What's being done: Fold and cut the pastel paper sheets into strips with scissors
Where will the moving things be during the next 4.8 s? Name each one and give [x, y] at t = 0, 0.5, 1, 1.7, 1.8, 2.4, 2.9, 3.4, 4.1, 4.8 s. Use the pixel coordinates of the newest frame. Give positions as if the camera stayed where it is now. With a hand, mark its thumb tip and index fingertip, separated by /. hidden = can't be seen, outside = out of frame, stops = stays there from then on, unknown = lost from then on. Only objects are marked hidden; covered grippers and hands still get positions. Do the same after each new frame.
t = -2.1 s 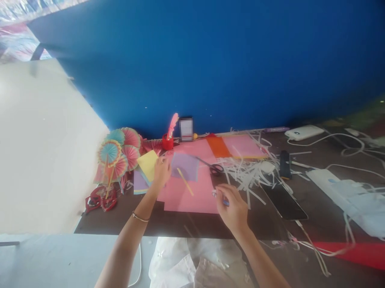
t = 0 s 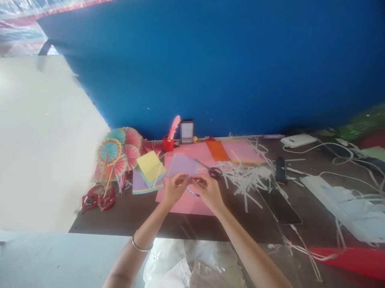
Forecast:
yellow paper strip: [189, 178] [188, 176] [187, 176] [188, 175] [190, 174] [188, 177] [185, 175] [182, 175] [185, 173] [179, 176]
left hand: [190, 179]/[190, 177] [183, 172]/[181, 169] [183, 172]/[182, 169] [184, 174]/[189, 176] [183, 174]/[188, 175] [183, 172]/[188, 177] [189, 178]/[192, 179] [182, 174]/[186, 176] stops
right hand: [192, 179]/[190, 179] [193, 183]/[188, 181] [194, 184]/[186, 180] [195, 186]/[188, 181] [196, 187]/[189, 181] [199, 187]/[189, 179] [197, 187]/[189, 179] [198, 189]/[190, 182] stops

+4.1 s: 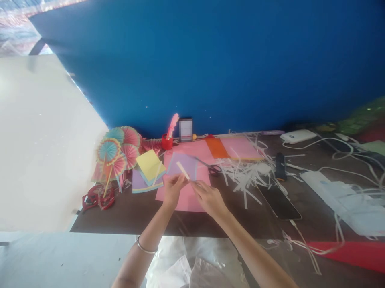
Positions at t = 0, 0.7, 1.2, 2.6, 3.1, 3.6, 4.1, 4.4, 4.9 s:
yellow paper strip: [183, 171] [177, 175] [176, 175] [178, 178] [184, 185] [185, 193] [185, 192] [190, 197] [176, 204]
roll of double-sided tape: hidden hidden hidden [196, 202] [198, 205] [203, 213] [204, 218] [205, 219] [198, 193]
left hand: [184, 174]/[187, 175] [182, 174]/[186, 177] [178, 172]/[183, 175] [192, 192]/[194, 186] [188, 187]/[193, 189] [186, 189]/[186, 199] [180, 189]/[185, 181] [187, 199]/[193, 193] [189, 199]/[190, 199]
right hand: [197, 188]/[188, 180] [197, 188]/[190, 182] [197, 189]/[189, 183] [191, 185]/[188, 183] [192, 187]/[191, 191] [191, 194]/[188, 196] [193, 195]/[192, 197] [193, 198]/[191, 201] [199, 179]/[198, 177]

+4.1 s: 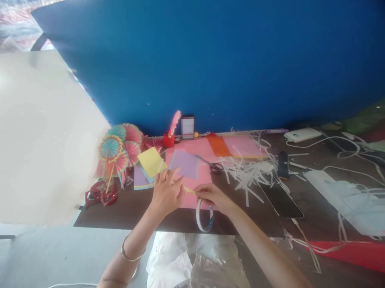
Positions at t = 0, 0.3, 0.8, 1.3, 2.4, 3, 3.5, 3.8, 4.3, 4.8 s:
yellow paper strip: [187, 190] [191, 195] [177, 201] [175, 203] [172, 203] [170, 204] [170, 205] [170, 209] hidden hidden
roll of double-sided tape: [205, 215] [206, 216] [199, 191] stops
left hand: [182, 186]/[187, 178] [189, 196]/[194, 190] [191, 196]/[192, 196] [188, 195]/[191, 193] [185, 198]/[188, 196] [183, 201]/[186, 198] [183, 203]/[187, 198] [185, 197]/[186, 200] [179, 195]/[179, 197] [176, 194]/[175, 198]
right hand: [195, 192]/[194, 194] [194, 195]/[193, 198] [201, 177]/[200, 175] [190, 193]/[188, 193] [188, 192]/[186, 195] [188, 193]/[187, 195] [188, 192]/[186, 196] [188, 192]/[187, 195] [187, 194]/[182, 189] [185, 192]/[184, 197]

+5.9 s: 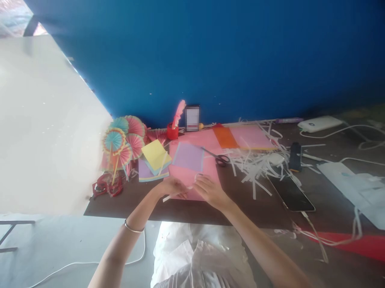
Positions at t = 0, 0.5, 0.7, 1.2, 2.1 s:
roll of double-sided tape: [202, 182] [200, 181] [201, 182] [197, 185] [194, 185]
left hand: [191, 190]/[188, 193] [186, 199]/[188, 196] [191, 192]/[190, 195] [184, 183]/[186, 189] [183, 184]/[183, 189]
right hand: [196, 186]/[192, 187] [195, 192]/[190, 194] [197, 192]/[190, 194] [192, 185]/[188, 180] [188, 184]/[187, 190]

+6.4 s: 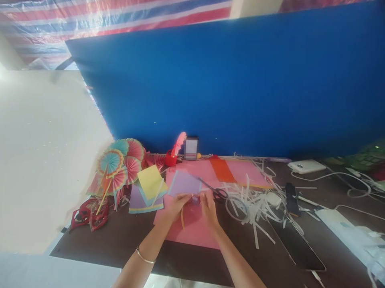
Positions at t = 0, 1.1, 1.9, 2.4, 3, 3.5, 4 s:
yellow paper strip: [182, 214] [183, 203] [201, 191] [202, 191] [203, 192] [202, 192] [194, 191]
left hand: [192, 196]/[194, 200] [181, 188]/[180, 190] [192, 201]/[194, 203] [194, 206]/[197, 208] [192, 204]/[197, 208] [191, 204]/[195, 208] [191, 202]/[195, 205]
right hand: [201, 194]/[198, 197] [188, 206]/[190, 196] [199, 197]/[200, 197] [199, 197]/[200, 197] [199, 196]/[200, 197] [199, 197]/[200, 197] [195, 202]/[191, 199]

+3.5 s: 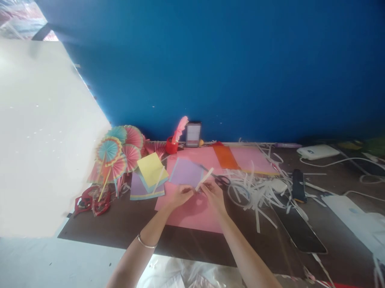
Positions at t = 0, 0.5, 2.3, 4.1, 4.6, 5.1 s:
yellow paper strip: [205, 179] [196, 178] hidden [190, 199] [239, 239] [257, 265]
right hand: [201, 184]/[202, 184] [197, 189]/[193, 186] [214, 179]/[211, 181] [201, 196]/[199, 198] [256, 224]/[252, 220] [263, 232]/[257, 236]

